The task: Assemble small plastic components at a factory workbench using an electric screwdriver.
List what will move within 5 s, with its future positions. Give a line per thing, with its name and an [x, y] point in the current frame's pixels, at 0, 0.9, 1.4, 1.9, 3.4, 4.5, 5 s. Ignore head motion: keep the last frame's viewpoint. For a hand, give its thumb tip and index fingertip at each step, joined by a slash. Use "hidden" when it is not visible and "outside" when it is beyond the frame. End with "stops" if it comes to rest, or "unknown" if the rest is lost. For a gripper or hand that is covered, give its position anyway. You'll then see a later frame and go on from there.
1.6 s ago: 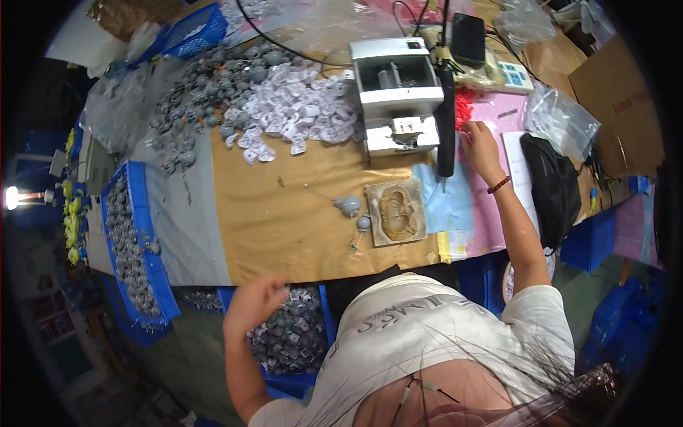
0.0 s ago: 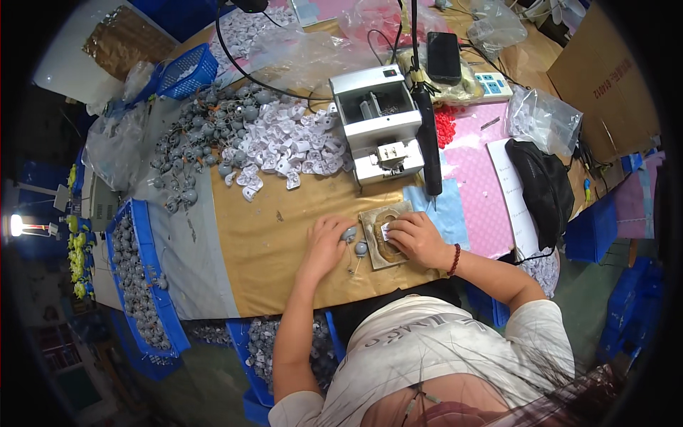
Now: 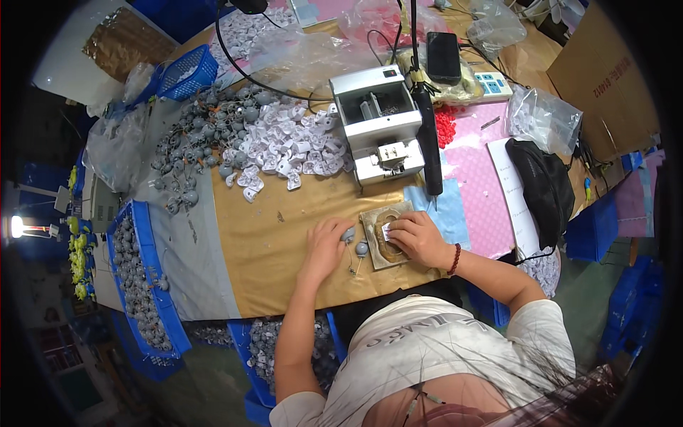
black electric screwdriver: [428, 144] [428, 144] [428, 144] [428, 144] [428, 144] [426, 132] [467, 119]
grey wired plastic part: [348, 235] [366, 270] [382, 266] [384, 263] [420, 202] [393, 232] [394, 231]
left hand: [342, 246]/[349, 224] [374, 270]/[371, 261] [383, 267]/[383, 256] [380, 270]/[382, 255] [383, 251]/[391, 233] [389, 238]/[388, 220] [389, 238]/[388, 220]
right hand: [393, 241]/[392, 234] [406, 247]/[395, 238] [403, 243]/[392, 233] [407, 245]/[391, 235] [414, 212]/[410, 196] [430, 157]/[443, 130] [415, 140]/[431, 96]

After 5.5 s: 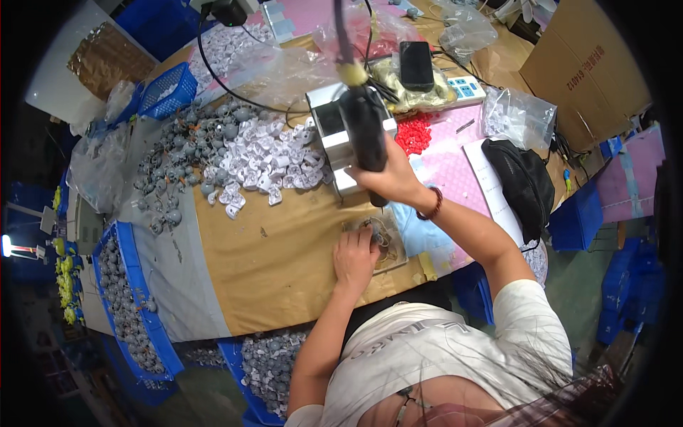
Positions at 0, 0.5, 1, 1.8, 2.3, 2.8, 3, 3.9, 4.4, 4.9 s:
black electric screwdriver: [367, 139] [391, 194] [391, 241] [412, 153] stops
grey wired plastic part: [376, 240] hidden hidden [375, 236] [371, 238] [373, 233] [374, 229] [307, 333] hidden hidden
white plastic shell: hidden hidden hidden hidden hidden hidden hidden hidden [276, 196] [377, 245]
left hand: [373, 247]/[369, 231] [374, 244]/[369, 236] [368, 251]/[370, 235] [373, 248]/[366, 232] [372, 247]/[366, 235] [373, 244]/[369, 231] [375, 242]/[372, 228] [308, 339]/[304, 323] [289, 216]/[277, 204] [376, 255]/[376, 244]
right hand: [346, 174]/[351, 136] [363, 222]/[363, 172] [367, 250]/[365, 242] [415, 181]/[419, 153] [368, 216]/[367, 217] [372, 202]/[371, 205] [374, 198]/[372, 202] [423, 169]/[416, 175] [425, 151]/[427, 147] [407, 208]/[410, 202]

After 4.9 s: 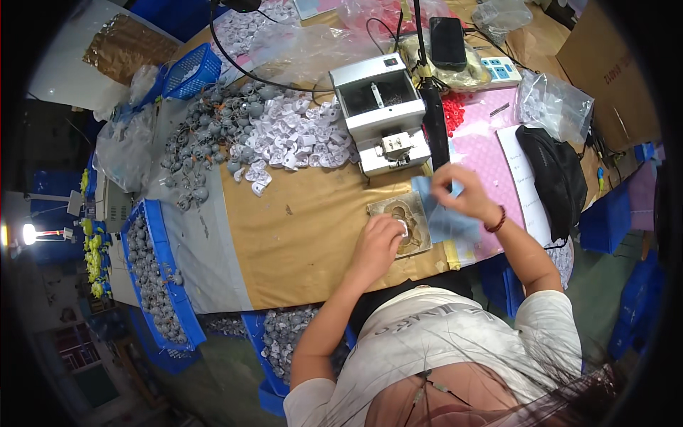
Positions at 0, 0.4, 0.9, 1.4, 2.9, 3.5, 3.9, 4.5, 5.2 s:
black electric screwdriver: [437, 133] [437, 133] [437, 133] [437, 133] [437, 133] [437, 133] [437, 133] [437, 133] [456, 121]
grey wired plastic part: [234, 167] [234, 167] [233, 162] [308, 245] hidden [405, 201] [397, 214] stops
left hand: [400, 239]/[400, 228] [349, 220]/[337, 204] [241, 164]/[229, 153] [313, 258]/[317, 225] [390, 247]/[393, 226] [393, 245]/[397, 226] [394, 242]/[398, 229] [397, 232]/[393, 218] [398, 230]/[395, 211]
right hand: [434, 193]/[437, 188] [409, 235]/[403, 227] [410, 228]/[405, 216] [363, 233]/[346, 205] [417, 235]/[404, 226] [409, 213]/[402, 192] [405, 223]/[397, 203] [404, 220]/[402, 202] [435, 141]/[457, 117]

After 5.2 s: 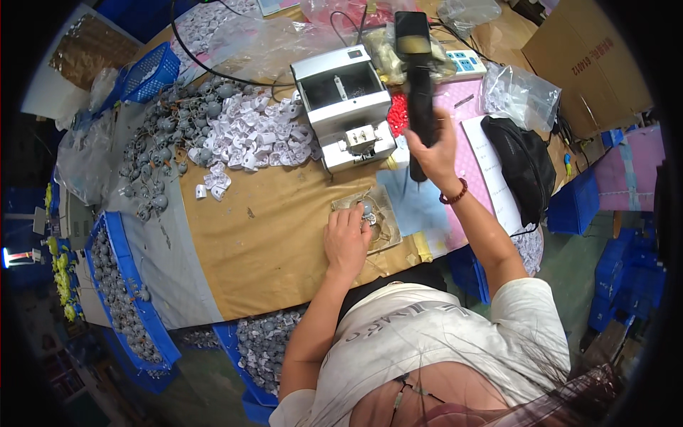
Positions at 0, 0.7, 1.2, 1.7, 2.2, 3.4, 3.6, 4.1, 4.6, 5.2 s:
black electric screwdriver: [420, 112] [359, 107] [387, 170] [392, 181] [401, 219] [400, 125] stops
left hand: [365, 226]/[361, 208] [367, 224]/[361, 208] [365, 223]/[360, 214] [365, 224]/[360, 215] [370, 230]/[364, 209] [366, 226]/[359, 212] [365, 227]/[357, 212] [297, 346]/[293, 336] [254, 168]/[248, 154] [295, 236]/[296, 224]
right hand: [400, 133]/[422, 108] [328, 143]/[333, 102] [354, 204]/[349, 158] [358, 210]/[353, 162] [369, 234]/[366, 215] [362, 196]/[361, 193] [356, 192]/[355, 183] [420, 133]/[418, 126] [417, 132]/[417, 126] [432, 141]/[433, 137]

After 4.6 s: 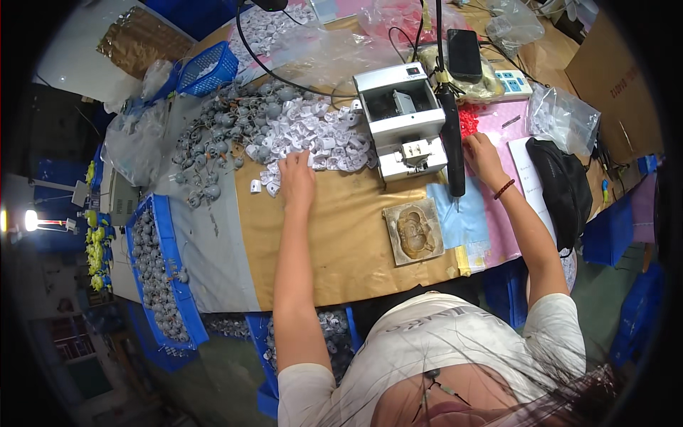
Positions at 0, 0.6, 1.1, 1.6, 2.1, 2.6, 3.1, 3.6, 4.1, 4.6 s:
grey wired plastic part: hidden hidden hidden hidden hidden [335, 204] [342, 204] [342, 205] [329, 235] [397, 275]
grey wired plastic part: hidden hidden [255, 151] [254, 157] [228, 154] [389, 267] [363, 264] [341, 262] stops
grey wired plastic part: hidden hidden hidden hidden hidden [305, 196] [312, 214] [318, 231] [298, 185] [285, 211]
white plastic shell: hidden [350, 237] [410, 227] stops
left hand: [310, 169]/[306, 155] [344, 238]/[346, 226] [415, 238]/[413, 215] [265, 156]/[252, 152] [231, 155]/[227, 141] [384, 276]/[381, 259] [334, 217]/[328, 209] [311, 203]/[317, 207] [288, 176]/[283, 174] [412, 269]/[412, 249]
right hand: [466, 149]/[466, 143] [480, 159]/[481, 156] [420, 233]/[423, 228] [422, 241]/[416, 234] [400, 232]/[396, 224] [361, 232]/[354, 229] [369, 213]/[361, 202] [376, 198]/[365, 191] [358, 237]/[348, 232] [424, 231]/[417, 226]

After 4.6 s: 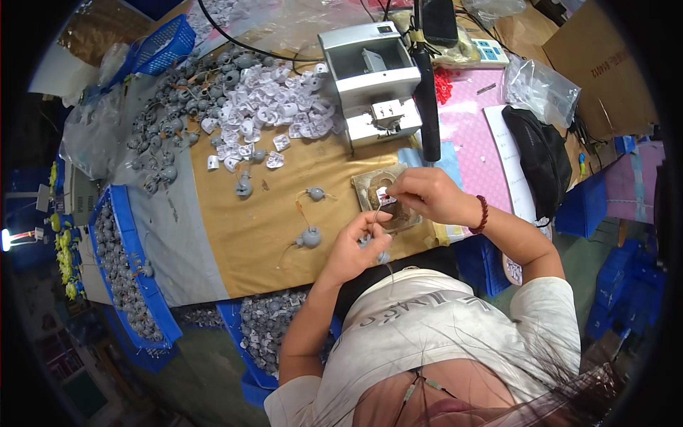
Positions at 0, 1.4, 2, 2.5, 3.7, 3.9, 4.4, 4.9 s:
black electric screwdriver: [427, 105] [427, 105] [427, 105] [427, 105] [427, 104] [471, 100] [395, 55] [420, 143]
grey wired plastic part: [374, 248] [418, 181] [432, 171] [390, 186] [387, 187] [387, 187] [387, 186] hidden
left hand: [389, 240]/[387, 218] [380, 219]/[384, 199] [380, 219]/[383, 198] [380, 217]/[385, 201] [386, 203]/[384, 185] stops
right hand: [400, 198]/[392, 193] [433, 197]/[419, 175] [426, 180]/[418, 175] [396, 195]/[385, 177] [411, 106]/[419, 89] [433, 102]/[457, 77] [362, 73]/[369, 44] [384, 171]/[385, 125]

